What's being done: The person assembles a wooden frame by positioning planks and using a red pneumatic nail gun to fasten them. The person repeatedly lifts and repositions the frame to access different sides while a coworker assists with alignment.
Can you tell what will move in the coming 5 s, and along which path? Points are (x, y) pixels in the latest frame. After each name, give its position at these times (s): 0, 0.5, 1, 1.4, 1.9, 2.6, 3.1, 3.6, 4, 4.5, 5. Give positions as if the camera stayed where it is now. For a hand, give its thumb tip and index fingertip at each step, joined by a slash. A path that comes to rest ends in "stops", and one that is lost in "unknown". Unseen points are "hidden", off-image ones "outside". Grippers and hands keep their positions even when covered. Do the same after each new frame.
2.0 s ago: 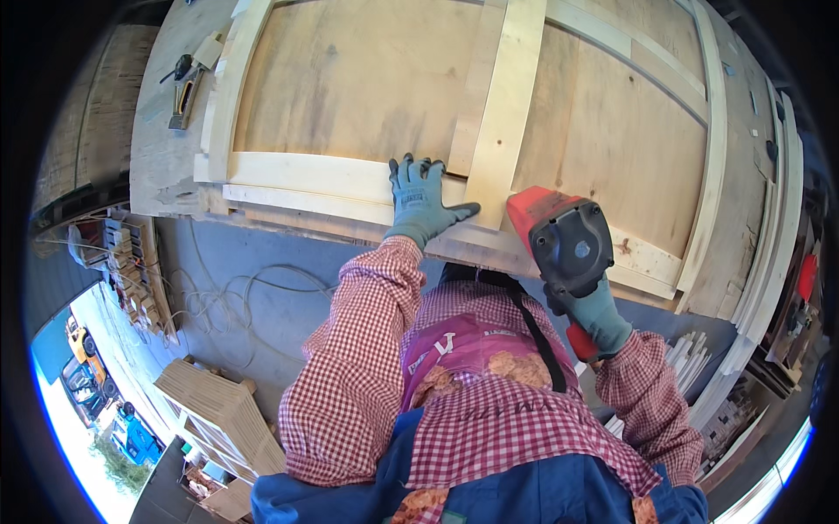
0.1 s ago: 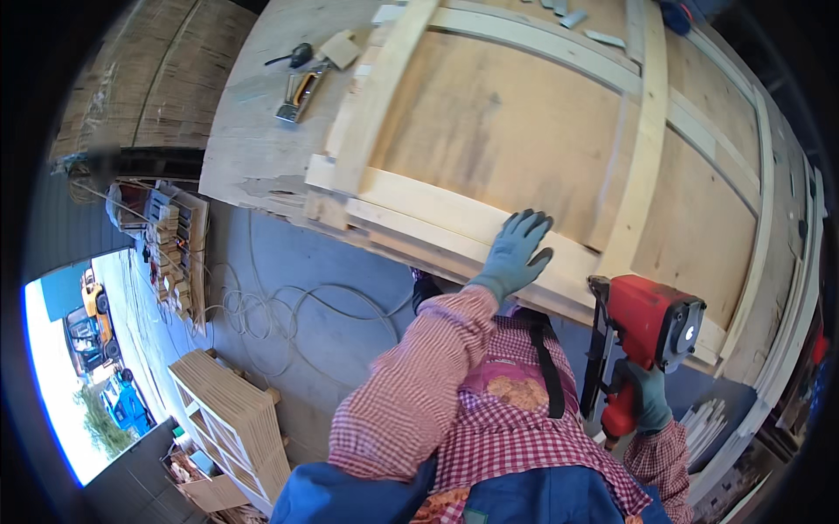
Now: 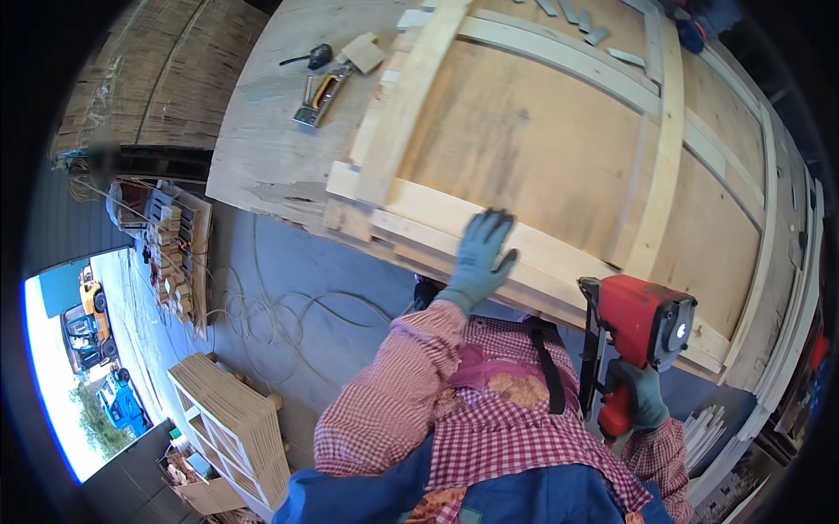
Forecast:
red pneumatic nail gun: (632, 335) (446, 220) (427, 199) (440, 219) (448, 215) (439, 247) (425, 250) (429, 236) (422, 231) (410, 226) (483, 329)
left hand: (514, 252)/(512, 216) (360, 170)/(347, 146) (389, 187)/(383, 185) (385, 202)/(381, 200) (372, 211)/(353, 162) (383, 207)/(368, 153) (386, 208)/(369, 153) (384, 210)/(367, 151) (384, 210)/(367, 152) (385, 209)/(367, 151) (373, 214)/(360, 156)
right hand: (615, 370)/(612, 379) (431, 248)/(433, 239) (406, 224)/(415, 226) (415, 242)/(430, 246) (428, 242)/(430, 238) (415, 277)/(430, 258) (405, 275)/(413, 258) (406, 267)/(408, 277) (399, 261)/(401, 269) (385, 255)/(389, 251) (449, 354)/(471, 326)

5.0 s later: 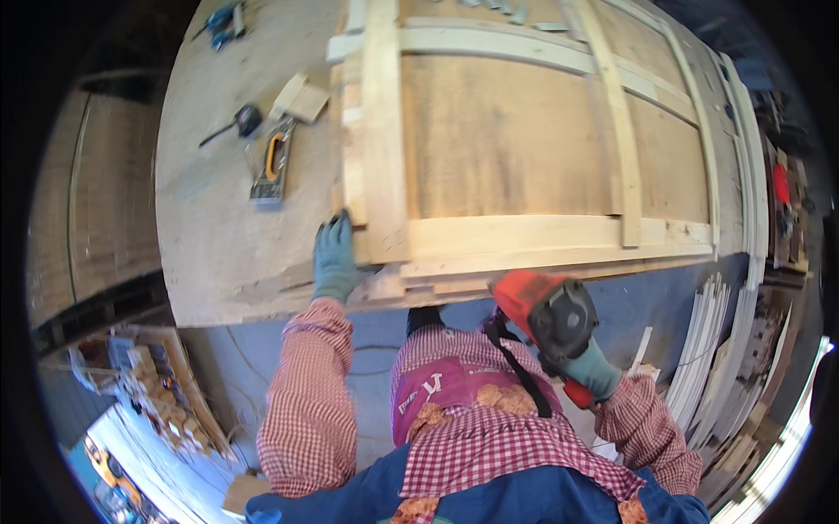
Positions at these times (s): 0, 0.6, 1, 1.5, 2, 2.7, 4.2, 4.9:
red pneumatic nail gun: (551, 321) (645, 427) (694, 386) (742, 250) (742, 229) (744, 162) (748, 178) (721, 139)
left hand: (378, 265)/(341, 212) (523, 313)/(517, 274) (655, 211)/(665, 180) (655, 119)/(652, 93) (650, 116)/(652, 88) (661, 120)/(661, 93) (665, 120)/(658, 89) (609, 184)/(590, 151)
right hand: (536, 356)/(537, 323) (639, 438)/(641, 428) (691, 397)/(691, 388) (736, 262)/(734, 259) (739, 242)/(738, 248) (744, 180)/(742, 188) (747, 199)/(744, 199) (719, 163)/(720, 167)

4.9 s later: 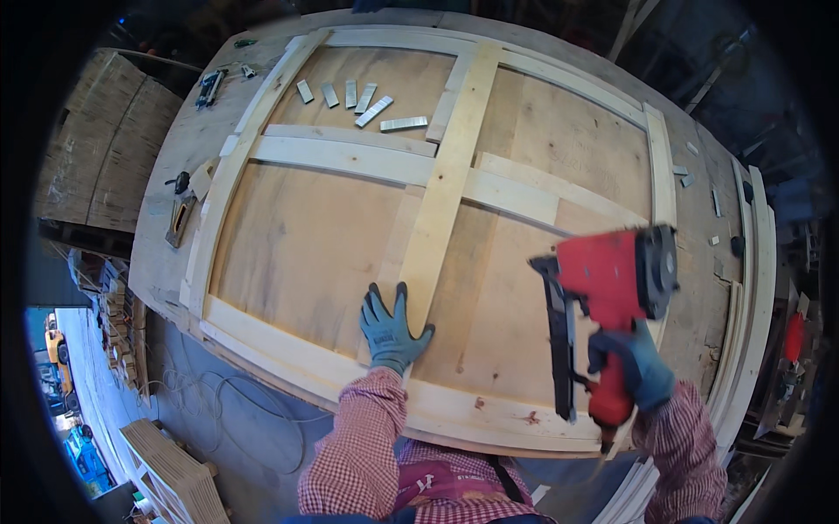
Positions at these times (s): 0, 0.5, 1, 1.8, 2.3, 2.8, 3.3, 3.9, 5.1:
red pneumatic nail gun: (606, 301) (493, 171) (488, 174) (682, 432) (703, 409) (686, 389) (699, 386) stops
right hand: (596, 343)/(596, 350) (499, 203)/(502, 206) (489, 207)/(491, 207) (643, 450)/(642, 446) (681, 417)/(677, 414) (692, 391)/(693, 385) (702, 396)/(712, 394) (700, 404)/(707, 397) (710, 374)/(696, 370)

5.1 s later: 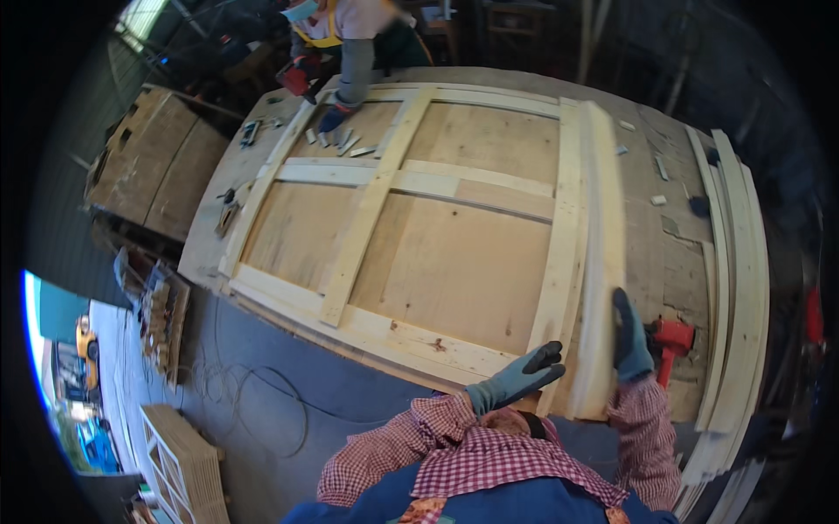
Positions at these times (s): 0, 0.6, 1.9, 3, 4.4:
short pale wooden plank: (603, 262) (503, 291) (465, 277) stops
short pale wooden plank: (587, 269) (486, 290) (503, 148) stops
left hand: (557, 372)/(560, 347) (450, 370)/(463, 353) (364, 362)/(379, 343) (372, 349)/(375, 321) (371, 347)/(374, 316)
right hand: (628, 300)/(611, 301) (510, 302)/(505, 304) (479, 231)/(478, 205) (494, 281)/(481, 241) (499, 261)/(485, 242)

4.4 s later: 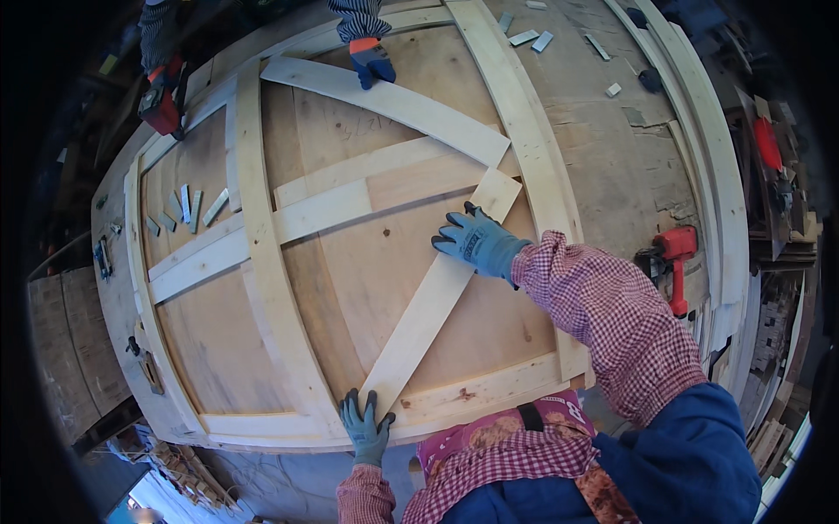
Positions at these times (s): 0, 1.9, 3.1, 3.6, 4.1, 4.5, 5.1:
short pale wooden plank: (439, 288) (423, 318) (426, 308) (423, 318) (425, 317) (436, 299) (435, 279)
left hand: (391, 419)/(372, 394) (378, 428)/(362, 423) (362, 404)/(356, 411) (359, 417)/(356, 419) (371, 416)/(349, 412) (367, 419)/(339, 414) (355, 418)/(338, 417)
right hand: (470, 256)/(440, 242) (490, 251)/(448, 226) (501, 221)/(457, 200) (496, 243)/(449, 218) (487, 261)/(448, 224) (649, 255)/(669, 235) (669, 275)/(674, 261)

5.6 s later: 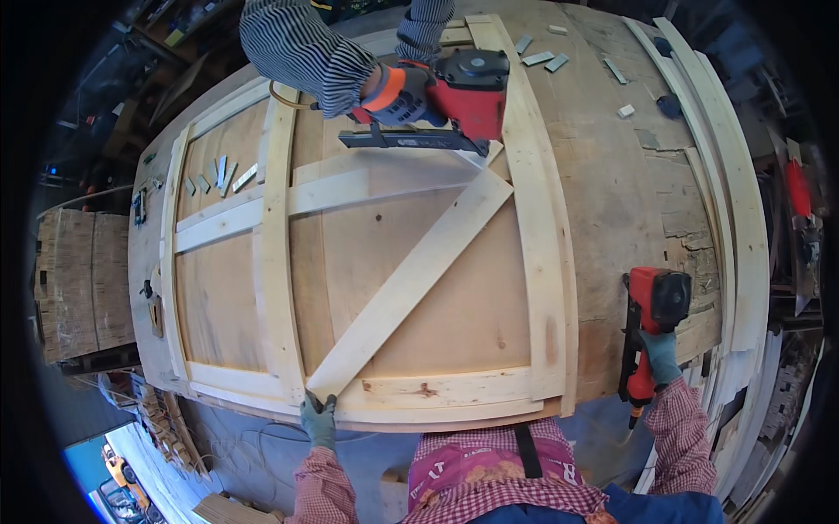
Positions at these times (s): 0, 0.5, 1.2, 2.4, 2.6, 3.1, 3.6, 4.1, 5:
red pneumatic nail gun: (652, 318) (615, 295) (465, 189) (465, 182) (464, 194) (339, 432) (321, 445) (293, 450) (309, 448)
short pale wooden plank: (413, 279) (410, 291) (407, 296) (408, 291) (407, 296) (389, 312) stops
left hand: (333, 401)/(310, 392) (348, 403)/(319, 391) (350, 411)/(321, 396) (349, 409)/(320, 397) (351, 406)/(321, 394) (352, 399)/(324, 386) (345, 392)/(297, 377) (334, 423)/(301, 390) (328, 423)/(299, 390)
right hand: (636, 330)/(646, 323) (651, 301)/(643, 308) (522, 218)/(526, 221) (527, 209)/(532, 212) (532, 216)/(536, 222) (446, 435)/(446, 430) (381, 437)/(387, 433) (375, 455)/(380, 442) (377, 451)/(379, 433)

